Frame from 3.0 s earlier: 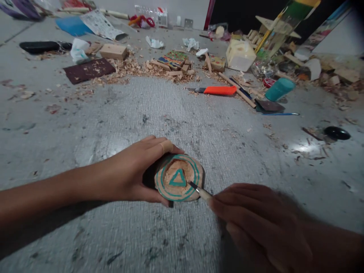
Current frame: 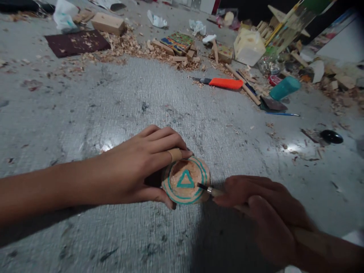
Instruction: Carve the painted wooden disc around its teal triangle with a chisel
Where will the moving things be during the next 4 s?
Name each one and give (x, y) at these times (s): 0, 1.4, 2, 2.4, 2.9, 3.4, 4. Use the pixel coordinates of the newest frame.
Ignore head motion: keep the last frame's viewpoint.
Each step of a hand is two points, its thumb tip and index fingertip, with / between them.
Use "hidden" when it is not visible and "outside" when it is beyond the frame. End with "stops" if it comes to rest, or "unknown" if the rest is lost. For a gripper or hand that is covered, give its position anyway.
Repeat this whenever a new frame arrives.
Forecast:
wooden disc with teal rings and triangle: (186, 180) (183, 189) (184, 189) (183, 189) (184, 188) (185, 189) (183, 194)
wooden-handled carving chisel: (263, 218) hidden (262, 192) (240, 181) (261, 205) (252, 212) (238, 187)
left hand: (180, 202)/(193, 160) (176, 214)/(196, 167) (172, 218)/(197, 169) (173, 215)/(197, 170) (174, 216)/(197, 168) (174, 218)/(198, 167) (174, 217)/(196, 174)

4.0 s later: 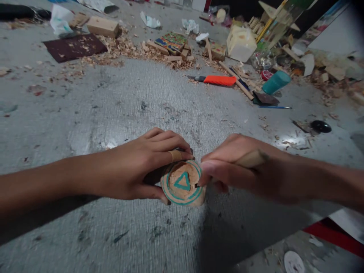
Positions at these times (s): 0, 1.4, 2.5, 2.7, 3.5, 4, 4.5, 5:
wooden-handled carving chisel: (229, 169) hidden (242, 235) (243, 234) (243, 218) (228, 247) (234, 242) (248, 212)
left hand: (176, 201)/(194, 164) (174, 204)/(189, 163) (177, 210)/(185, 165) (177, 210)/(184, 166) (175, 210)/(185, 165) (177, 208)/(185, 164) (176, 209)/(182, 164) (179, 207)/(182, 164)

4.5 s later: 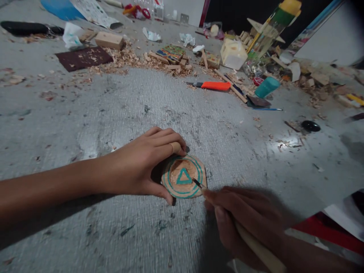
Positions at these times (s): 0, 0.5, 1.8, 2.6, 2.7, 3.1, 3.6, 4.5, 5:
wooden disc with teal rings and triangle: (184, 177) (185, 177) (183, 169) (184, 177) stops
wooden-handled carving chisel: (235, 225) (246, 198) (212, 212) (228, 187) (233, 183) (246, 177) (233, 155) (216, 145) (212, 140)
left hand: (180, 202)/(184, 161) (182, 201)/(184, 160) (184, 194)/(178, 155) (181, 207)/(193, 156) (181, 206)/(192, 157) (180, 205)/(194, 154) (176, 199)/(197, 156) (176, 199)/(194, 162) (177, 200)/(194, 162)
right hand: (222, 201)/(206, 199) (224, 186)/(214, 194) (204, 205)/(193, 205) (205, 181)/(223, 191) (209, 181)/(225, 190) (231, 176)/(209, 179) (207, 154)/(207, 170) (188, 147)/(217, 157) (190, 143)/(211, 162)

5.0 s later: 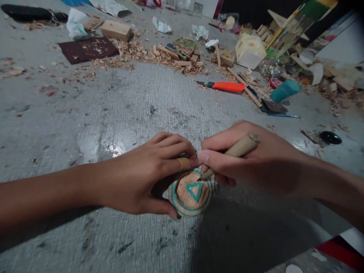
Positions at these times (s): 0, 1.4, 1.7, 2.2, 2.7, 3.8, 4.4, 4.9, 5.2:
wooden disc with teal rings and triangle: (191, 191) (191, 189) (191, 189) (191, 199) (193, 200) (197, 198) stops
wooden-handled carving chisel: (227, 157) (260, 213) (247, 190) (219, 158) (240, 246) (252, 198) (220, 201) (225, 205) (234, 210)
left hand: (181, 218)/(202, 175) (185, 223)/(203, 169) (187, 224)/(204, 170) (188, 228)/(201, 177) (191, 231)/(205, 179) (173, 209)/(199, 176) (190, 227)/(200, 183) (191, 228)/(198, 187) (195, 228)/(206, 181)
right hand: (201, 157)/(225, 183) (229, 194)/(221, 206) (216, 194)/(226, 208) (195, 164)/(216, 182) (212, 215)/(218, 236) (236, 192)/(226, 204) (228, 205)/(235, 223) (217, 197)/(233, 222) (226, 210)/(229, 235)

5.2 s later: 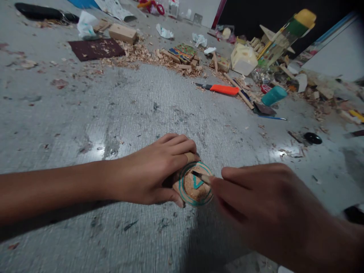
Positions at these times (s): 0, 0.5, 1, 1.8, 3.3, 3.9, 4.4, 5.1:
wooden disc with teal rings and triangle: (195, 184) (196, 183) (195, 182) (195, 179) (195, 148) (184, 99) (178, 125) (200, 157)
wooden-handled carving chisel: (227, 190) (233, 187) (226, 179) (226, 189) (242, 164) (237, 124) (222, 133) (215, 149)
left hand: (194, 207)/(204, 169) (190, 208)/(200, 167) (193, 204)/(201, 166) (195, 201)/(198, 161) (184, 160)/(197, 132) (151, 114)/(195, 102) (166, 140)/(183, 108) (191, 145)/(183, 152)
right hand: (221, 190)/(224, 210) (223, 182)/(230, 197) (215, 178)/(233, 191) (219, 188)/(215, 193) (240, 164)/(229, 160) (234, 123)/(229, 119) (228, 134)/(222, 135) (225, 149)/(216, 152)

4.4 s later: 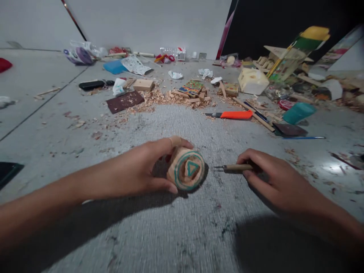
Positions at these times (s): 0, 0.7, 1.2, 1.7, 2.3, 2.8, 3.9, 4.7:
wooden disc with teal rings and triangle: (188, 169) (214, 212) (209, 205) (212, 216) (216, 198) (203, 201) (202, 202) (202, 204)
wooden-handled carving chisel: (239, 168) (232, 195) (236, 188) (235, 186) (238, 214) (253, 199) (269, 225) (272, 227)
left hand: (178, 184)/(192, 149) (203, 195)/(196, 202) (200, 220)/(202, 176) (182, 218)/(214, 184) (190, 183)/(198, 171) (202, 240)/(207, 180) (197, 239)/(204, 180) (198, 241)/(205, 182)
right hand: (246, 169)/(240, 170) (244, 196)/(233, 199) (245, 191)/(236, 193) (243, 191)/(232, 187) (245, 199)/(226, 193) (238, 196)/(235, 189) (245, 234)/(238, 229) (248, 232)/(241, 231)

